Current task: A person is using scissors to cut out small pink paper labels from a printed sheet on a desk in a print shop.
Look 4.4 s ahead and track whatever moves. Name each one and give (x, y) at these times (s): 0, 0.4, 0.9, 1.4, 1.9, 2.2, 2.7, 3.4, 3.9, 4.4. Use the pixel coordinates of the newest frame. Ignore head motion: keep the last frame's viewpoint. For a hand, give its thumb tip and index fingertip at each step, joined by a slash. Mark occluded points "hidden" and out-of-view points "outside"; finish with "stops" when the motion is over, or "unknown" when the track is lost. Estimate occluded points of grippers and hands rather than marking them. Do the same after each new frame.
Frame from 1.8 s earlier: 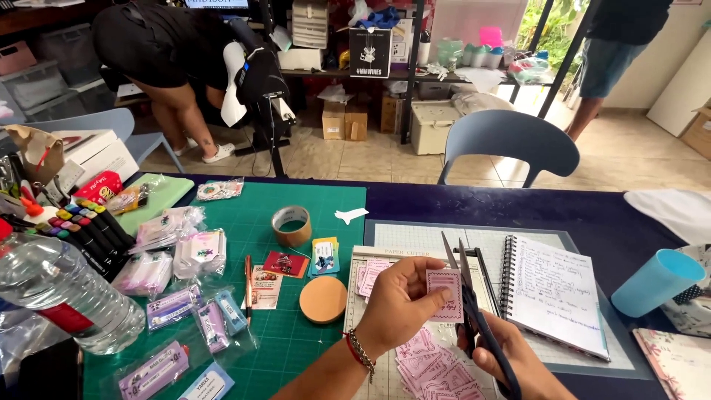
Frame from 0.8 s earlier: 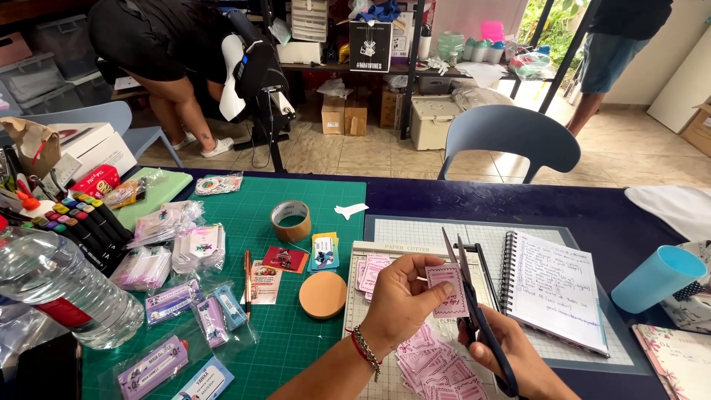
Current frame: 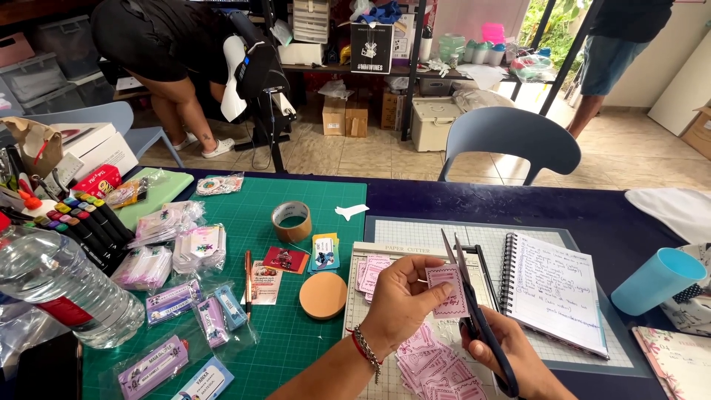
pink paper label: (447, 291) (439, 286) (432, 279) (422, 270) (418, 267) (419, 266) (429, 276) stops
left hand: (451, 289)/(443, 268) (445, 284)/(436, 256) (438, 275)/(429, 252) (429, 269)/(421, 248) (427, 264)/(421, 253) (427, 265)/(422, 253) (440, 278)/(437, 263) stops
right hand: (468, 340)/(464, 339) (473, 340)/(453, 323) (473, 341)/(451, 322) (472, 341)/(449, 326) (469, 342)/(449, 331) (469, 340)/(450, 328) (471, 344)/(446, 317) (468, 340)/(449, 324) stops

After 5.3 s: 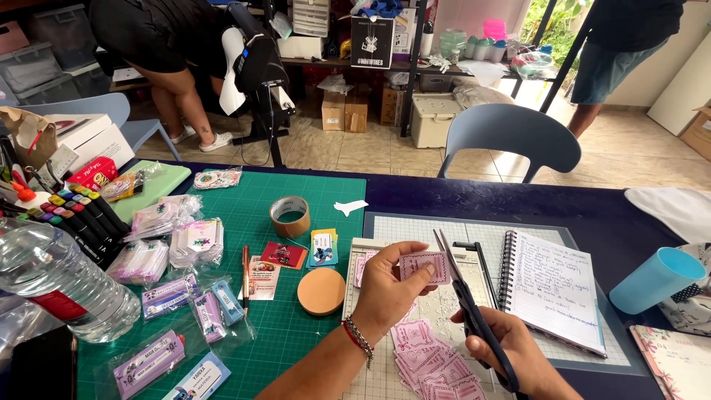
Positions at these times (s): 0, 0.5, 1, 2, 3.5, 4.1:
pink paper label: (424, 269) (426, 268) (425, 268) (416, 257) (446, 285) (447, 284)
left hand: (433, 270)/(429, 250) (436, 270)/(421, 246) (434, 267)/(419, 244) (422, 258)/(410, 240) (452, 290)/(437, 262) (452, 290)/(437, 263)
right hand: (465, 335)/(451, 326) (468, 338)/(447, 319) (469, 339)/(450, 321) (467, 342)/(450, 333) (473, 338)/(465, 342) (473, 338)/(451, 320)

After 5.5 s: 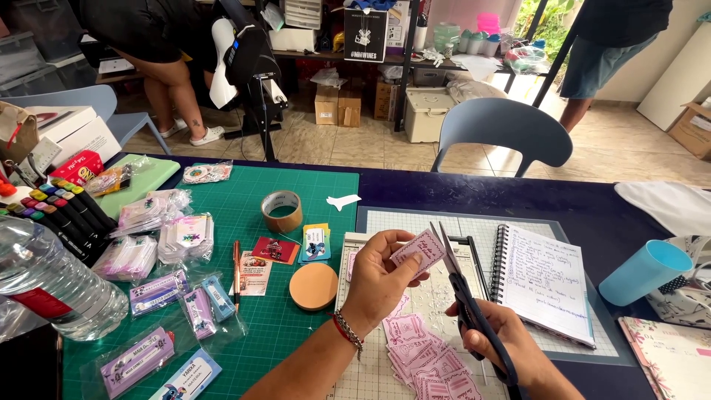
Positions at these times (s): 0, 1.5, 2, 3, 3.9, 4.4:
pink paper label: (419, 252) (430, 265) (432, 267) (425, 260) (410, 248) (403, 244)
left hand: (420, 258)/(415, 242) (430, 268)/(430, 253) (433, 270)/(431, 254) (424, 259)/(420, 246) (410, 247)/(404, 231) (404, 242)/(400, 225)

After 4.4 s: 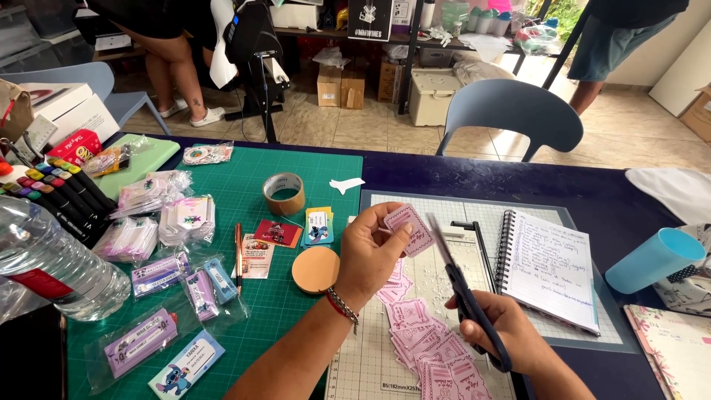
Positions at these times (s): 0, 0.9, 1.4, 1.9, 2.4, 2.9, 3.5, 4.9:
dark-handled scissors: (461, 286) (481, 271) (479, 280) (480, 278) (478, 281) (471, 282) stops
pink paper label: hidden (418, 308) (448, 258) (452, 262) (450, 260) (446, 251) stops
left hand: (410, 228)/(406, 210) (420, 321)/(413, 293) (447, 264)/(451, 242) (452, 271)/(456, 247) (450, 267)/(453, 243) (449, 261)/(445, 233) stops
right hand: (461, 322)/(449, 312) (472, 299)/(459, 283) (479, 319)/(460, 311) (477, 319)/(460, 312) (473, 318)/(456, 313) (469, 320)/(443, 287) (466, 320)/(442, 292) (463, 315)/(449, 301)

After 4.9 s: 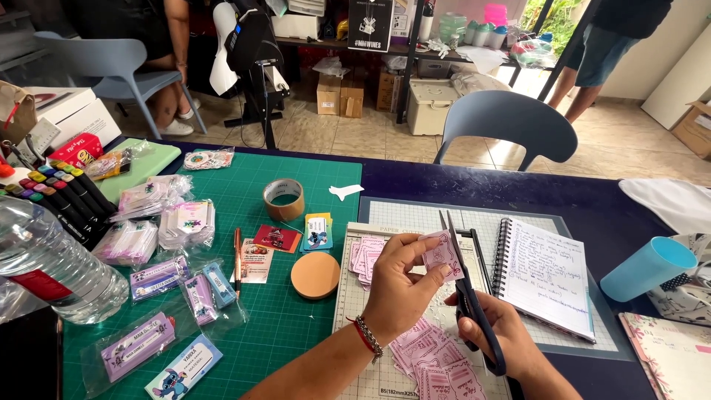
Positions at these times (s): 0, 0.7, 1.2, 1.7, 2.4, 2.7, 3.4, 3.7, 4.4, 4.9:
pink paper label: (441, 257) (440, 257) (439, 257) (439, 258) (445, 264) (445, 264) (433, 257) (429, 250) (424, 238) (421, 235)
left hand: (447, 270)/(439, 239) (445, 268)/(438, 238) (444, 267)/(438, 238) (445, 268)/(438, 240) (450, 277)/(446, 248) (449, 275)/(447, 252) (446, 269)/(443, 248) (439, 266)/(438, 246) (424, 252)/(415, 225) (420, 249)/(414, 223)

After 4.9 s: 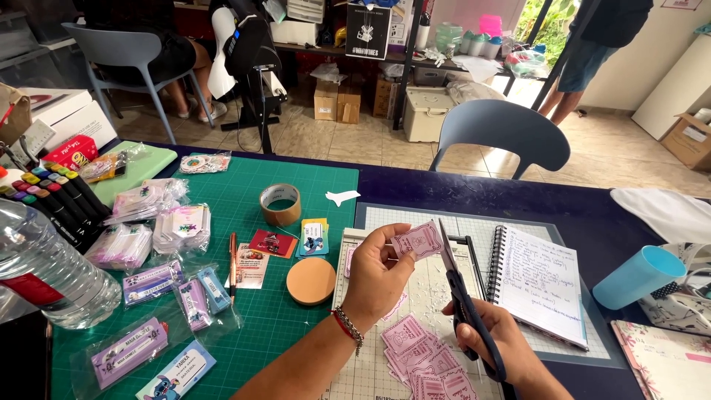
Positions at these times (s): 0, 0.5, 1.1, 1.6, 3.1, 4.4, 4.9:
pink paper label: (418, 241) (416, 241) (414, 240) (415, 241) (431, 261) (430, 258) (421, 252)
left hand: (416, 255)/(411, 230) (413, 254)/(411, 229) (411, 254)/(409, 229) (413, 254)/(410, 231) (428, 263)/(422, 244) (425, 260)/(422, 236) (416, 251)/(405, 225)
right hand: (458, 326)/(443, 318) (455, 326)/(443, 319) (451, 326)/(444, 320) (451, 326)/(444, 320) (461, 327)/(440, 304) (463, 324)/(445, 308) (461, 328)/(443, 313)

